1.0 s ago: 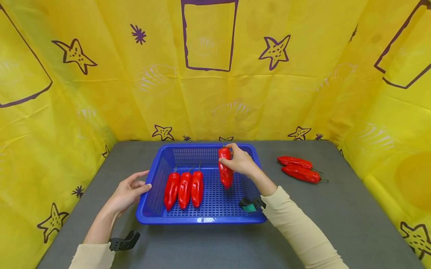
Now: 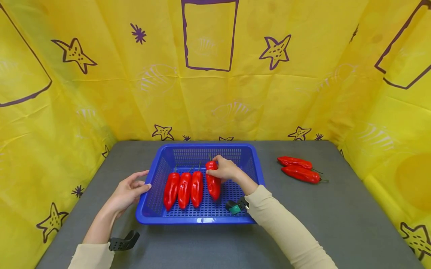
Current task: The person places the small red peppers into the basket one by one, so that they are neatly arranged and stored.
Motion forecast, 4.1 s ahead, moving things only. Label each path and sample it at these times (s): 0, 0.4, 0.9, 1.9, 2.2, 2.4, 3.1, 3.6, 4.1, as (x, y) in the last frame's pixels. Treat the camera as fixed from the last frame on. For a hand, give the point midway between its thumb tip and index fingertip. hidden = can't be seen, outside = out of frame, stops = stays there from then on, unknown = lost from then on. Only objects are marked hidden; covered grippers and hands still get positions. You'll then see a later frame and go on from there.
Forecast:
small red pepper: (213, 181) (210, 184) (209, 187) (208, 190) stops
right hand: (207, 169) (205, 172) (204, 175) (205, 177) (205, 177) (206, 175) (206, 169) (204, 164) (209, 154)

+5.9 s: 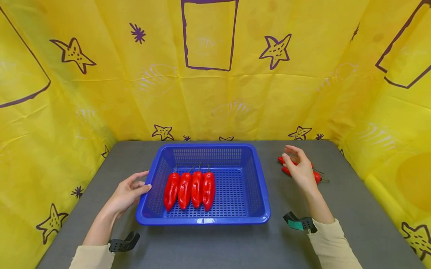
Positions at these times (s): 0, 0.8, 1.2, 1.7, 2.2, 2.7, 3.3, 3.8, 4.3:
right hand: (284, 150) (313, 164) (321, 173) (323, 177) (321, 176) (320, 174) (316, 171) stops

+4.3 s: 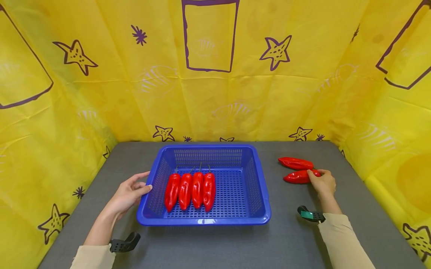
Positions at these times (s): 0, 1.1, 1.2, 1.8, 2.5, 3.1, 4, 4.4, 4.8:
small red pepper: (301, 177) (304, 181) (304, 181) (304, 180) (307, 181) (309, 179) (301, 168) (297, 163) (290, 157)
right hand: (316, 173) (320, 172) (320, 174) (315, 176) (319, 175) (320, 171) (309, 157) (304, 150) (295, 144)

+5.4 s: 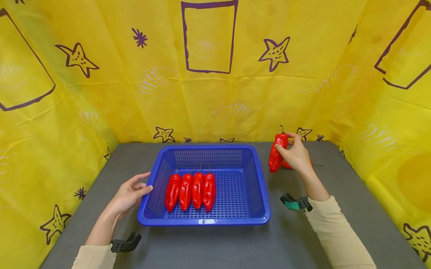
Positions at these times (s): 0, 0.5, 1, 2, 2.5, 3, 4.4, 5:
small red pepper: (278, 152) (266, 151) (255, 154) (236, 166) (229, 173) (225, 181) (221, 191) (222, 193)
right hand: (281, 139) (269, 138) (256, 140) (233, 153) (225, 161) (220, 168) (216, 180) (218, 182)

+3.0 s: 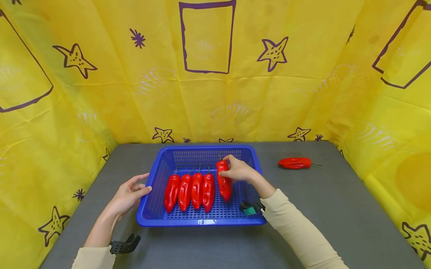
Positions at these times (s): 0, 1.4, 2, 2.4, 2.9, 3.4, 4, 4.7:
small red pepper: (224, 181) (220, 191) stops
right hand: (219, 169) (215, 181) (217, 182) (217, 181) (219, 171) (223, 161) (233, 143) (267, 133)

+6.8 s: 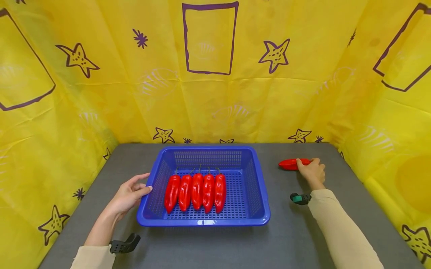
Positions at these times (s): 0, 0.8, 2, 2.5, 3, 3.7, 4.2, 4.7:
small red pepper: (295, 164) (294, 163) (291, 164) (291, 164) (290, 164) (292, 161) (289, 157) (285, 154)
right hand: (306, 162) (302, 159) (299, 158) (295, 159) (295, 158) (296, 154) (292, 149) (286, 146)

